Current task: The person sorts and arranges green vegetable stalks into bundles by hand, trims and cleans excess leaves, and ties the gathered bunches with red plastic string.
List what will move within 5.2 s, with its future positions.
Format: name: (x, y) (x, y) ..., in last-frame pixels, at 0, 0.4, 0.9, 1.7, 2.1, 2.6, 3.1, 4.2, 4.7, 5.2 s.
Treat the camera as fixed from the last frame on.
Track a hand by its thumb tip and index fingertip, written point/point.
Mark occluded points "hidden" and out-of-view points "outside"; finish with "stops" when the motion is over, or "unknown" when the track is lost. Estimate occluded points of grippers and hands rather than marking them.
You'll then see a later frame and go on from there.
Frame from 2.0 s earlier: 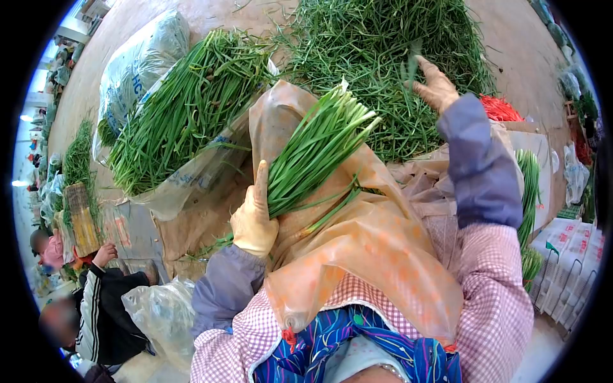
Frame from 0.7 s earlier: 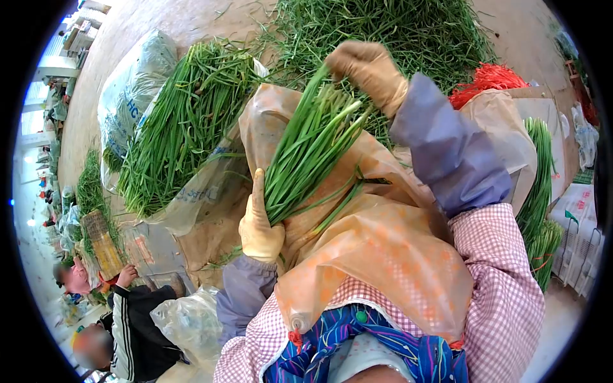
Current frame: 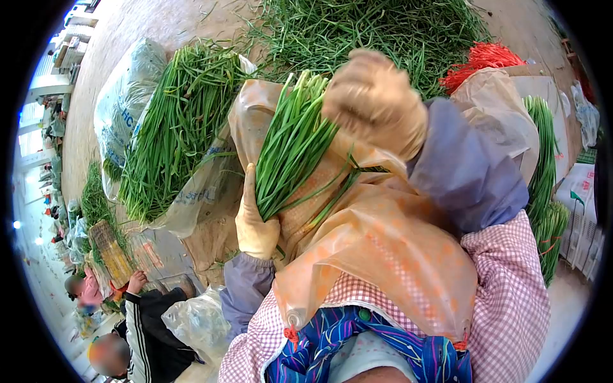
small bunch of green chives: (290, 146) (286, 146) (288, 145) (301, 150) (302, 153) (308, 158) (311, 156) (307, 149) (293, 140) (280, 146)
left hand: (268, 215)/(249, 165) (268, 216)/(248, 169) (265, 211)/(250, 167) (306, 224)/(307, 216) (313, 224)/(312, 217) (317, 223)/(313, 216) (308, 219)/(312, 216) (289, 213)/(306, 210) (271, 197)/(307, 181) (260, 199)/(305, 179)
right hand: (326, 113)/(332, 105) (306, 124)/(305, 118) (378, 80)/(377, 68) (365, 68)/(319, 77) (366, 103)/(363, 84) (350, 138)/(351, 130) (351, 147)/(338, 133) (364, 12)/(355, 21) (363, 98)/(340, 106) (427, 42)/(420, 42)

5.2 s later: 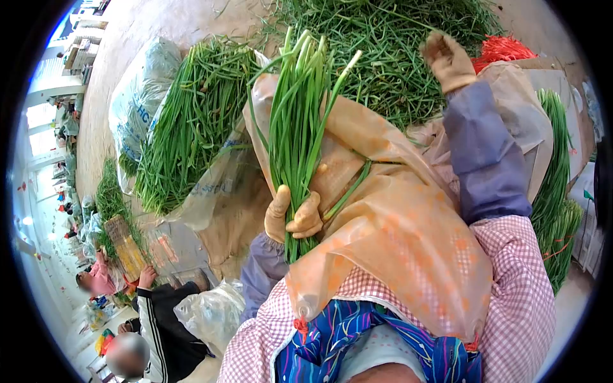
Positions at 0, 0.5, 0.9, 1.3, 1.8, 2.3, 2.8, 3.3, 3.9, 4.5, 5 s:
small bunch of green chives: (297, 134) (317, 125) (338, 145) (362, 100) (468, 32) (334, 80) (309, 90) (302, 114) (304, 119) (315, 107) (324, 114)
left hand: (277, 186)/(321, 167) (308, 192)/(294, 152) (313, 222)/(299, 166) (296, 197)/(291, 134) (358, 162)/(357, 133) (338, 136)/(363, 116) (319, 163)/(350, 128) (302, 175)/(342, 138) (307, 187)/(338, 151) (304, 200)/(345, 163) (324, 191)/(350, 160)
right hand: (439, 33)/(432, 33) (413, 76)/(340, 76) (371, 70)/(330, 82) outside unknown

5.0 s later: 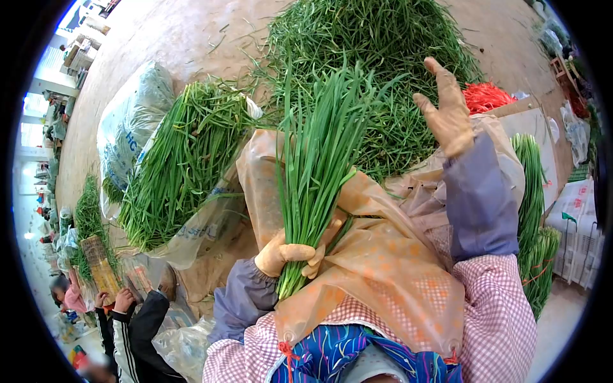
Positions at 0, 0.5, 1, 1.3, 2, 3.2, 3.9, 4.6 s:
small bunch of green chives: (314, 182) (392, 201) (587, 210) (576, 204) (541, 183) hidden hidden hidden
red plastic string: (546, 182) (546, 182) (546, 182) (546, 182) (546, 182) (465, 167) (492, 152) (476, 160)
left hand: (313, 253)/(335, 222) (356, 271)/(364, 249) (510, 151)/(498, 145) (527, 158)/(522, 147) (528, 169)/(517, 164) (521, 155)/(518, 159) (518, 168)/(514, 165) (512, 170)/(510, 169)
right hand: (418, 94)/(430, 60) (369, 233)/(335, 217) (575, 225)/(580, 204) (569, 214)/(576, 199) (543, 190)/(553, 179) (509, 180)/(507, 179) (526, 162)/(525, 161) (562, 182)/(559, 181)

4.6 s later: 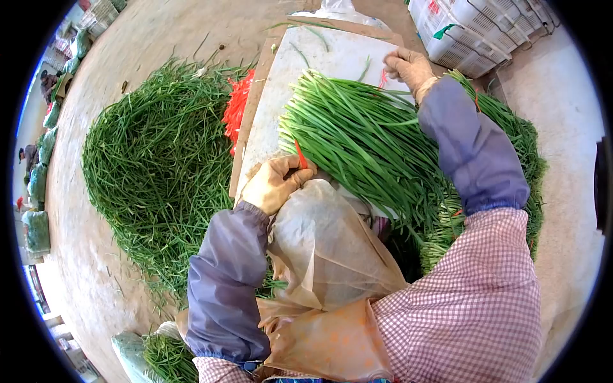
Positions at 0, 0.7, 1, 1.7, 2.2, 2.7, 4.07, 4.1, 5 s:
large bundle of green chives: (364, 139) (364, 139) (364, 139) (361, 170) (361, 168) (362, 170) (351, 109) (351, 110) (365, 96)
red plastic string: (302, 158) (299, 177) (295, 182) (339, 119) (339, 118) (339, 123) (331, 140) (333, 141) (352, 121)
left hand: (307, 176)/(308, 171) (296, 186)/(293, 183) (285, 195)/(282, 190) (337, 150)/(328, 146) (337, 144)/(330, 142) (339, 141)/(328, 139) (312, 140)/(298, 104) (313, 139)/(298, 103) (338, 163)/(306, 87)
right hand: (385, 57)/(382, 59) (351, 68)/(353, 68) (347, 76)/(348, 77) (339, 128)/(337, 121) (337, 124)/(336, 120) (340, 135)/(335, 131) (350, 181)/(350, 192) (355, 183)/(355, 194) (351, 149)/(339, 135)

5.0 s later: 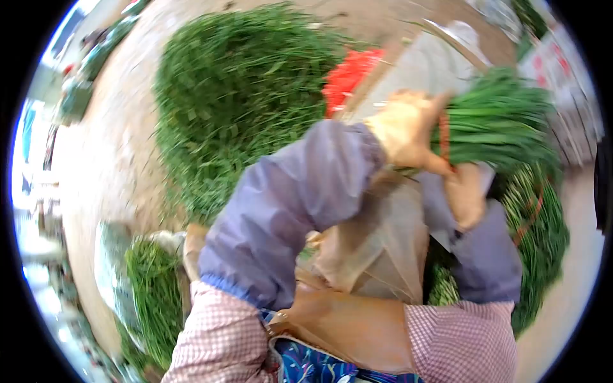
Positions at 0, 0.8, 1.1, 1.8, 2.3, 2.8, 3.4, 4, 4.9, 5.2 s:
large bundle of green chives: (479, 129) (443, 129) (448, 119) (439, 148) (424, 113) (149, 228) (192, 279) (199, 280) (214, 266) (211, 265)
red plastic string: (445, 142) (404, 150) (439, 114) (401, 164) (404, 123) (150, 253) (179, 292) (188, 292) (204, 271) (198, 270)
left hand: (444, 171)/(450, 95) (420, 112)/(415, 77) (416, 110)/(410, 87) (389, 163)/(403, 100) (285, 184)/(268, 148) (151, 287)/(140, 213) (153, 312)/(167, 272) (165, 302)/(171, 262) (185, 285)/(187, 249) (182, 284)/(185, 249)
right hand: (447, 166)/(443, 148) (398, 172)/(394, 171) (438, 141)/(430, 141) (425, 238)/(415, 231) (406, 133)/(406, 87) (142, 271)/(117, 212) (192, 307)/(181, 276) (176, 302)/(161, 300) (110, 226)/(114, 213) (186, 228)/(189, 205)

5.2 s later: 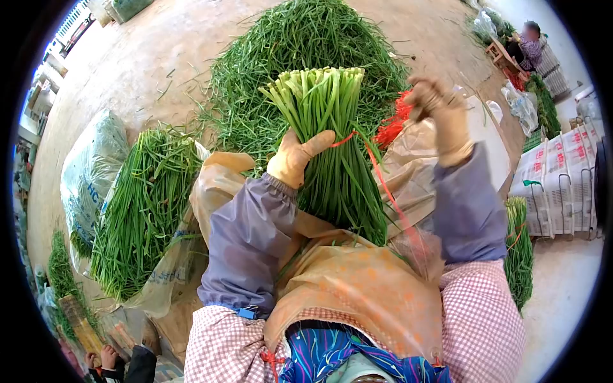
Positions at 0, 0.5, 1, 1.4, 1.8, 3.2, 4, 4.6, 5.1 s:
large bundle of green chives: (330, 151) (329, 153) (328, 155) (333, 154) (334, 165) (287, 134) stops
red plastic string: (355, 133) (352, 132) (339, 136) (363, 146) hidden (246, 90) (244, 94) (236, 95) (238, 94)
left hand: (331, 137)/(330, 117) (326, 132)/(324, 119) (332, 134)/(321, 120) (348, 144)/(339, 121) (343, 145)/(332, 123) (213, 100)/(242, 95) (215, 102)/(238, 99) (206, 106)/(232, 101) (209, 104)/(233, 99)
right hand: (418, 86)/(413, 80) (363, 162)/(358, 155) (345, 136)/(347, 136) (382, 213)/(370, 205) (329, 145)/(314, 128) (336, 194)/(332, 185) (314, 160)/(316, 157) (385, 166)/(380, 163) (349, 128)/(354, 127)

